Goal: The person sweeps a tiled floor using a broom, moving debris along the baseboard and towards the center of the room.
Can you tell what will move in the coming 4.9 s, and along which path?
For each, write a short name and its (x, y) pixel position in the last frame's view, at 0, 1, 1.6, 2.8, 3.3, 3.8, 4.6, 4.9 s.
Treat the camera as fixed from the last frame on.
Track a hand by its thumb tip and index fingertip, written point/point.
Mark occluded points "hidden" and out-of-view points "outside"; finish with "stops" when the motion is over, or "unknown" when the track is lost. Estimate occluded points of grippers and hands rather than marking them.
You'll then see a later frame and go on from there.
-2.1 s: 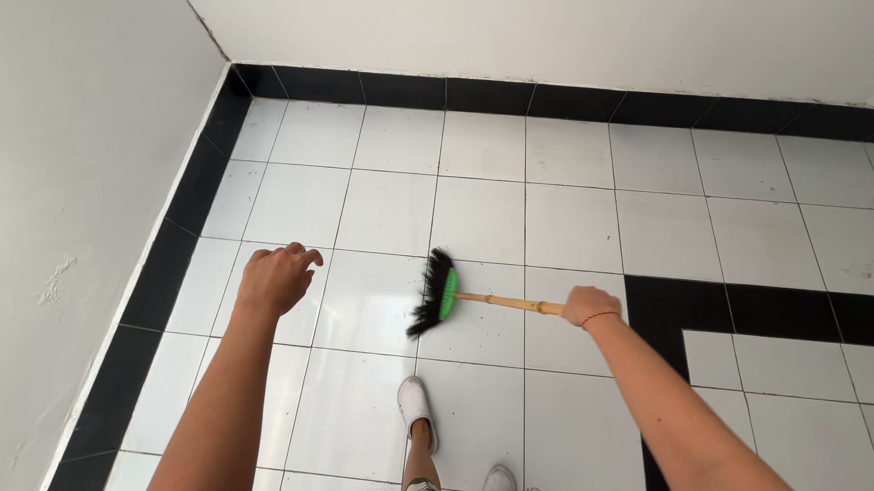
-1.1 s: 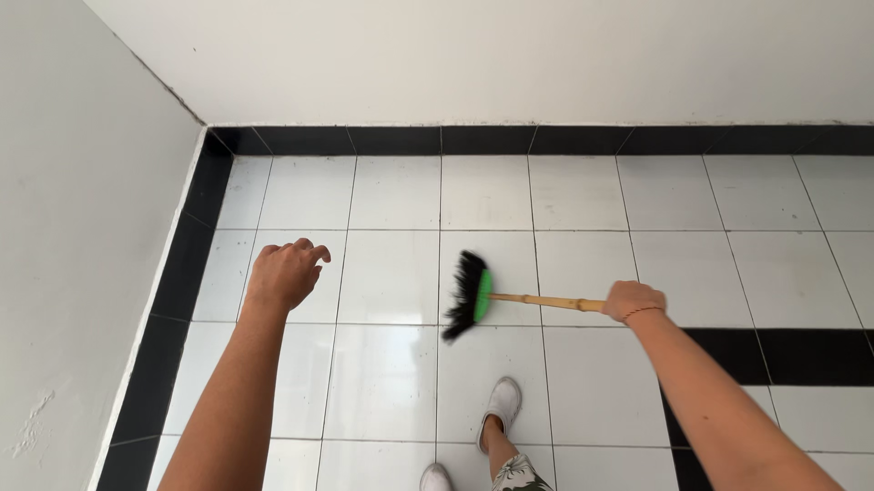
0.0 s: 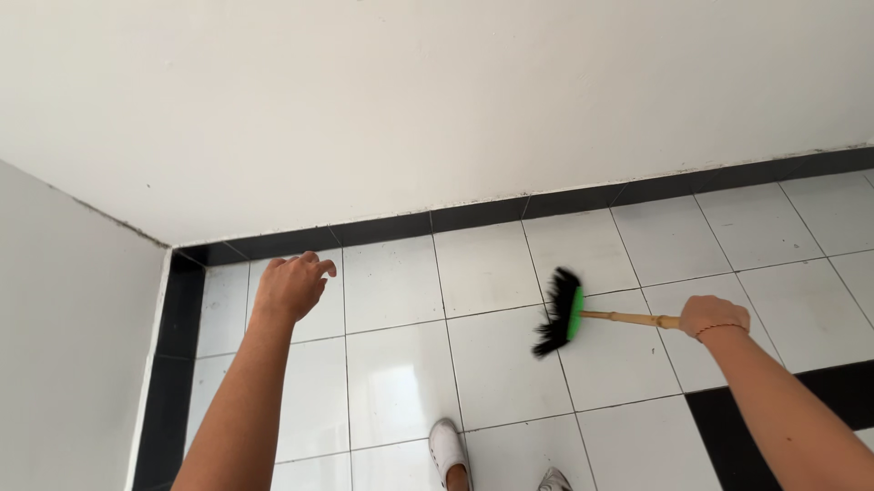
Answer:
broom with green head, black bristles and bamboo handle: (591, 314) (658, 250) (597, 200) (718, 261) (622, 251) (736, 281) (726, 381) (673, 402)
left hand: (322, 278)/(330, 274) (437, 168)/(442, 168) (513, 131)/(520, 132) (566, 110)/(580, 102) (564, 147)/(573, 143) (505, 250)/(511, 242) (471, 432)/(478, 417) outside/(493, 481)
right hand: (695, 323)/(697, 336) (741, 273)/(751, 285) (676, 252)/(682, 263) (780, 322)/(791, 333) (723, 323)/(741, 339) (849, 302)/(857, 309) (850, 401)/(850, 408) (852, 419)/(858, 419)

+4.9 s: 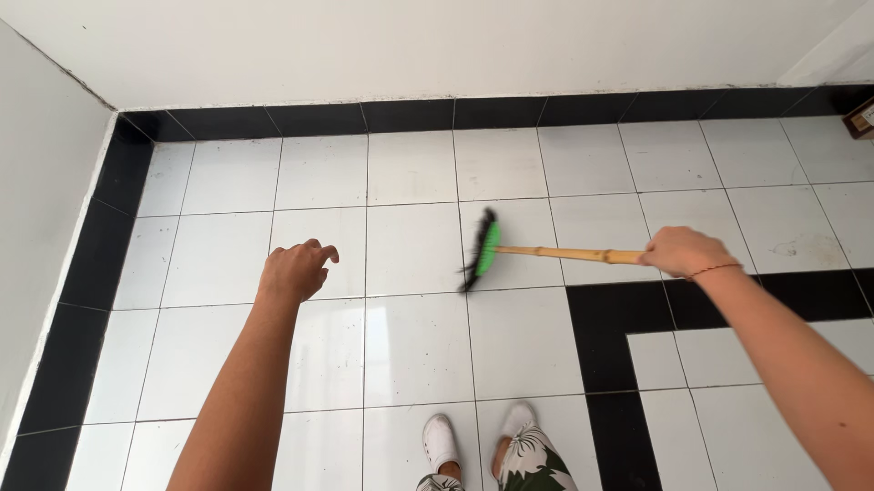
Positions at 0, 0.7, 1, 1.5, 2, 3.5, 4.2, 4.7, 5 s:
broom with green head, black bristles and bamboo handle: (512, 250) (639, 358) (567, 393) (617, 452) outside outside outside outside outside
left hand: (319, 269)/(330, 262) (394, 398)/(403, 385) (377, 455)/(386, 443) outside outside outside outside outside outside
right hand: (640, 262)/(650, 268) (740, 387)/(757, 396) (728, 411)/(736, 408) (762, 486)/outside outside outside outside outside outside

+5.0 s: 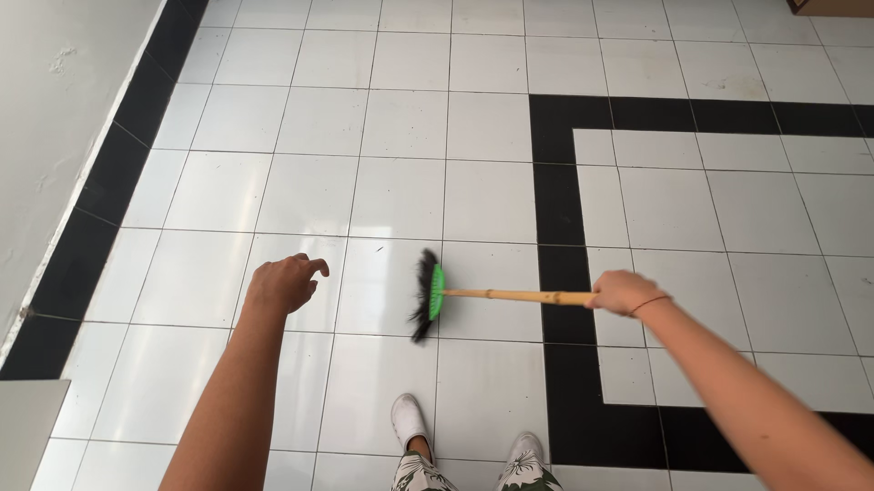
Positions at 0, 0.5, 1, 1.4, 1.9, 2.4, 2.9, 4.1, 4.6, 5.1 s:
broom with green head, black bristles and bamboo handle: (459, 293) (545, 324) (486, 370) (583, 384) (592, 350) (729, 372) (586, 286) (611, 210) (742, 197) (634, 155)
left hand: (311, 281)/(320, 275) (325, 335)/(332, 326) (352, 332)/(361, 321) (367, 321)/(377, 312) (396, 310)/(406, 300) (425, 284)/(434, 274) (461, 241)/(471, 234) (487, 143)/(500, 143) (535, 120)/(544, 119) (540, 84)/(550, 88)
right hand: (586, 306)/(596, 304) (652, 328)/(669, 328) (616, 380)/(625, 380) (719, 396)/(735, 400) (745, 370)/(760, 380) (857, 405)/(856, 414) (728, 340)/(742, 355) (720, 236)/(740, 247) (846, 199)/(857, 205) (741, 182)/(756, 189)

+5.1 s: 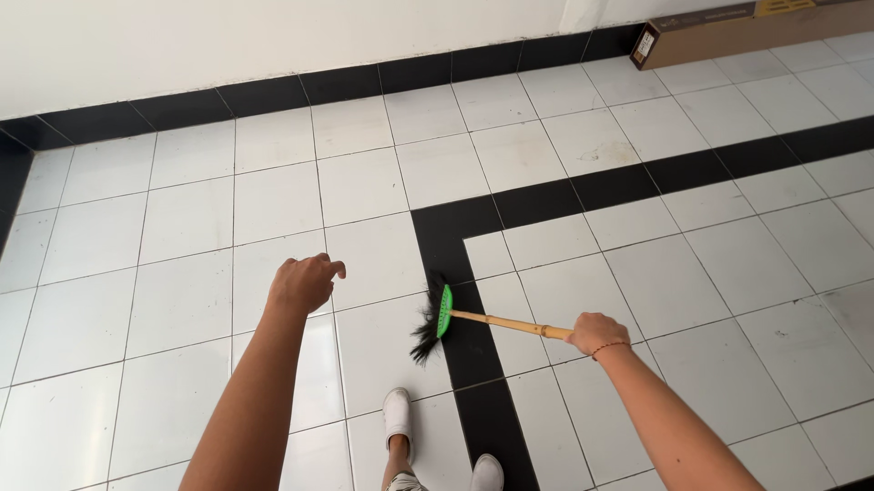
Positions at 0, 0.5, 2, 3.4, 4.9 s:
broom with green head, black bristles and bamboo handle: (462, 314) (544, 265) (499, 151) (539, 50) (496, 12)
left hand: (321, 280)/(337, 277) (292, 199)/(303, 197) (439, 57)/(451, 63) outside outside
right hand: (568, 338)/(584, 343) (624, 273)/(635, 280) (577, 171)/(582, 176) (590, 50)/(597, 54) (556, 14)/(557, 21)

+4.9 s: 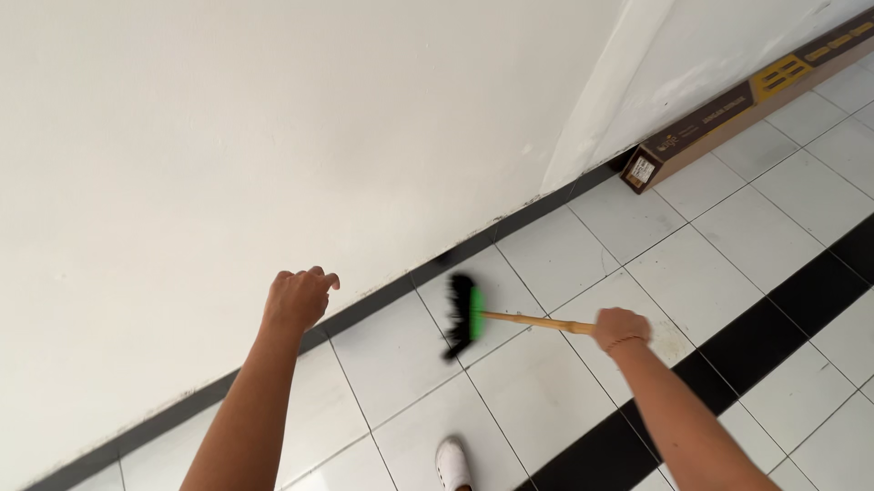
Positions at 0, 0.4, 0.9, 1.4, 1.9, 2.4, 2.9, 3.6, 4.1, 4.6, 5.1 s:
broom with green head, black bristles and bamboo handle: (493, 315) (548, 253) (534, 254) (596, 202) (625, 206) (632, 135) (723, 185) (636, 278) (739, 316) (561, 376) (641, 456)
left hand: (321, 291)/(332, 290) (311, 238)/(330, 239) (374, 199)/(384, 202) (475, 142)/(485, 147) (519, 102)/(530, 107) (573, 82)/(579, 86) (582, 85)/(588, 90) (602, 191)/(609, 192) (534, 274)/(540, 272) (445, 341)/(458, 337) outside/(429, 469)
right hand: (604, 330)/(609, 338) (657, 277)/(676, 292) (631, 287)/(646, 298) (695, 234)/(714, 252) (719, 248)/(737, 264) (723, 178)/(729, 190) (799, 229)/(813, 241) (756, 342)/(771, 351) (847, 359)/outside (683, 422)/(700, 427) outside

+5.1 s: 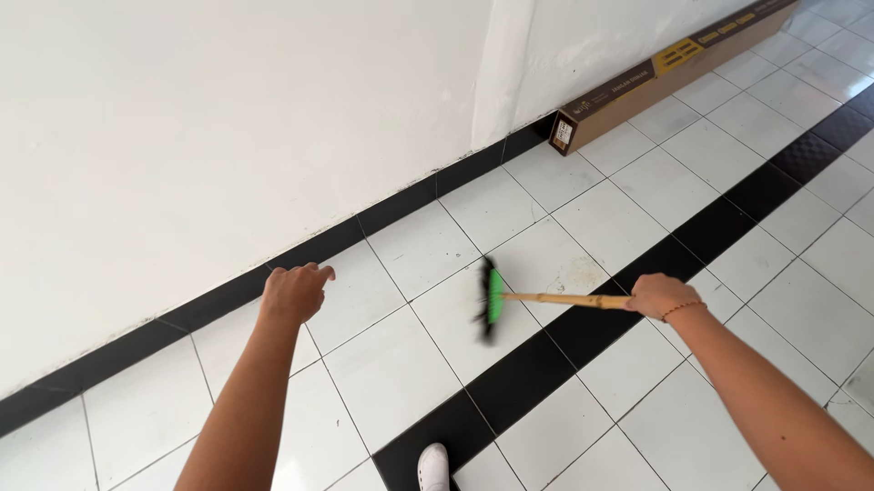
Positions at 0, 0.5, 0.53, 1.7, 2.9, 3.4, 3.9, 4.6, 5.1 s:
broom with green head, black bristles and bamboo handle: (515, 296) (583, 401) (598, 402) outside outside outside outside outside outside
left hand: (318, 293)/(328, 280) (391, 450)/(396, 434) (394, 465)/(399, 447) outside outside outside unknown
right hand: (622, 306)/(640, 315) (707, 414)/(717, 427) (714, 415)/(723, 425) outside outside outside outside outside outside

